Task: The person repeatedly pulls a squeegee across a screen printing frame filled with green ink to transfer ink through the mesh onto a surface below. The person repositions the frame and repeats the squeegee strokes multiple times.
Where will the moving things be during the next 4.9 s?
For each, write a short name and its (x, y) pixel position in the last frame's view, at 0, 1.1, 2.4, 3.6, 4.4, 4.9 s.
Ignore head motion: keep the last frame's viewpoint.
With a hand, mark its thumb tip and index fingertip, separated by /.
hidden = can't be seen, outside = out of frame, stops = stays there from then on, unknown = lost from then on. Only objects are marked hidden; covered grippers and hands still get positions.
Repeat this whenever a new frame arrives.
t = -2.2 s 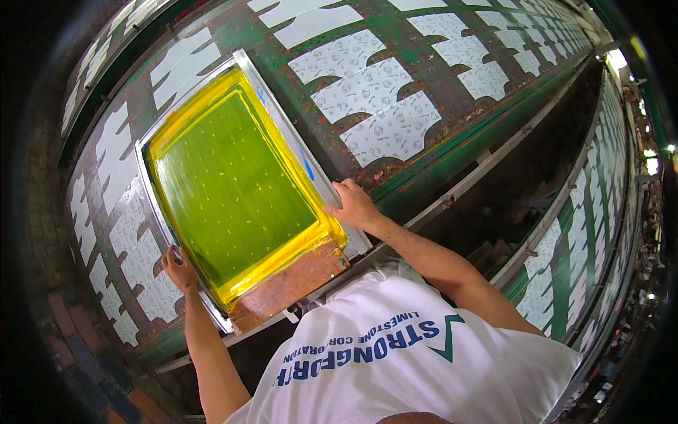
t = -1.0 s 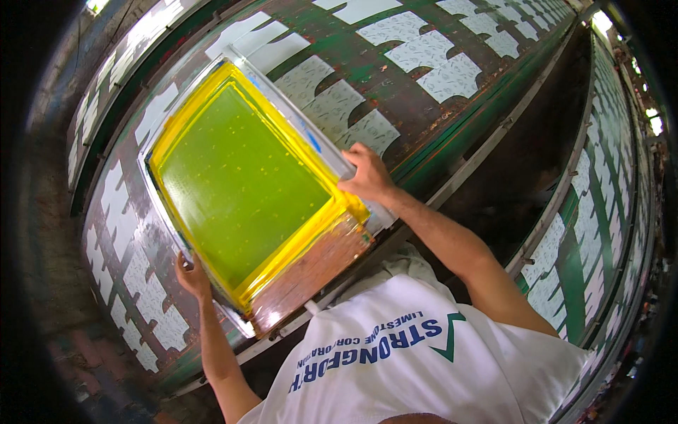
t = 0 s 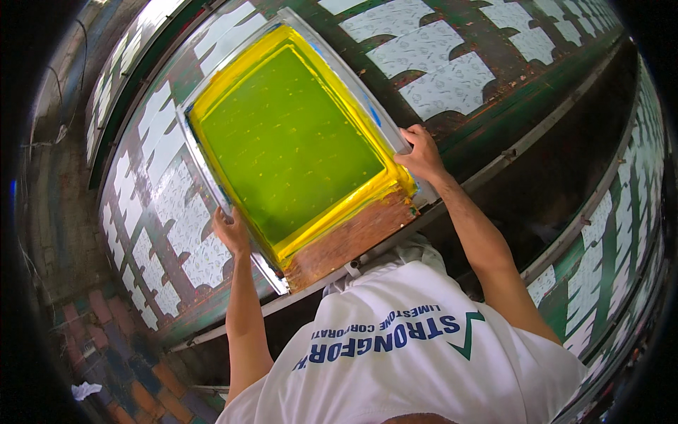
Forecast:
wooden squeegee: (350, 242) (350, 225) (254, 102) (308, 169) (350, 221) (353, 237)
left hand: (234, 209)/(219, 206) (247, 199)/(236, 194) (242, 210)/(235, 201) (240, 204)/(235, 196) (246, 196)/(235, 192) (241, 201)/(233, 196)
right hand: (399, 152)/(402, 129) (358, 228)/(338, 219) (268, 99)/(264, 96) (318, 164)/(305, 164) (360, 224)/(344, 220) (384, 219)/(368, 195)

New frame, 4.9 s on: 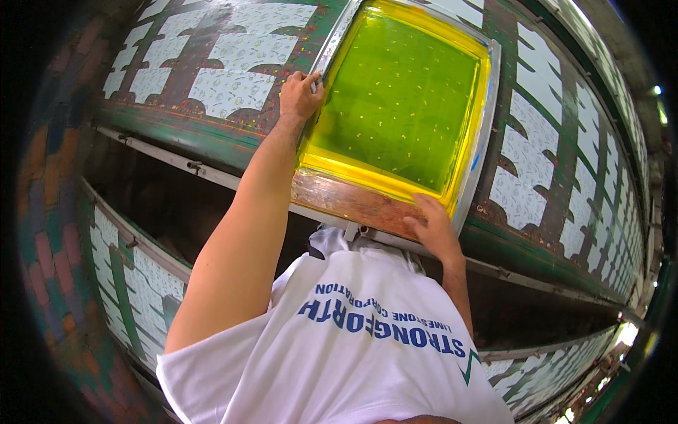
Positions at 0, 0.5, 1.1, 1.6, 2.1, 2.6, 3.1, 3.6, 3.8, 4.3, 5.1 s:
aluminium screen printing frame with green mesh: (397, 106) (401, 111) (402, 109) (437, 113) (509, 164) (518, 174) (509, 182) (502, 182) (505, 182) (510, 182) (510, 175)
wooden squeegee: (366, 207) (363, 210) (363, 210) (394, 217) (478, 249) (488, 254) (484, 251) (489, 252) (491, 251) (494, 242) (524, 124)
left hand: (320, 84)/(318, 74) (316, 83)/(311, 73) (312, 85)/(306, 72) (330, 79)/(330, 64) (444, 130)/(442, 115) (460, 140)/(461, 126) (457, 141)/(456, 129) (463, 143)/(463, 132) (466, 143)/(465, 132) (462, 139)/(466, 130) (452, 150)/(465, 133)
right hand: (408, 222)/(416, 196) (454, 197)/(473, 187) (456, 198)/(473, 188) (484, 203)/(501, 192) (530, 231)/(540, 223) (534, 236)/(542, 228) (532, 235)/(541, 226) (527, 252)/(529, 250) (501, 271)/(505, 257) (505, 253)/(506, 236) (530, 131)/(528, 125)

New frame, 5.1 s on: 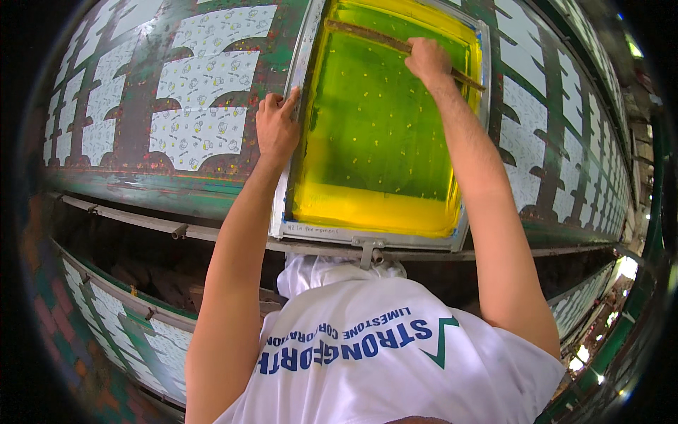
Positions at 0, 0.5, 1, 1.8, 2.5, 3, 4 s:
wooden squeegee: (407, 50) (399, 45) (414, 6) (423, 87) (391, 207) (386, 216) (362, 234)
left hand: (287, 116)/(298, 90) (278, 115)/(290, 91) (276, 117)/(290, 92) (280, 111)/(292, 88) (294, 102)/(302, 84) (304, 101)/(299, 82) (281, 105)/(276, 88)
right hand: (412, 56)/(411, 49) (406, 50)/(401, 39) (420, 11)/outside (427, 89)/(429, 90) (408, 214)/(398, 200) (401, 225)/(393, 211) (453, 189)/(466, 180)

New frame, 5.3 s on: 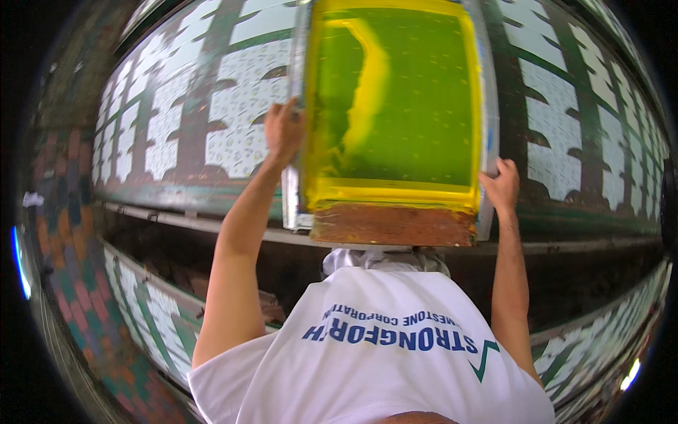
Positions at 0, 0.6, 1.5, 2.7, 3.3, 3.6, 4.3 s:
aluminium screen printing frame with green mesh: (394, 104) (415, 121) (417, 132) (411, 119) (407, 116) (408, 118) (410, 126)
wooden squeegee: (392, 227) (410, 226) (414, 212) (416, 37) (407, 15) (401, 16) (386, 91)
left hand: (300, 112)/(295, 99) (321, 114)/(314, 100) (330, 113)/(324, 100) (315, 127)/(323, 107) (314, 129)/(323, 106) (315, 130)/(323, 108) (313, 116)/(309, 104)
right hand: (480, 171)/(492, 163) (493, 178)/(504, 166) (433, 220)/(422, 204) (424, 41)/(420, 35) (416, 19)/(408, 9) (411, 17)/(401, 11) (398, 84)/(386, 84)

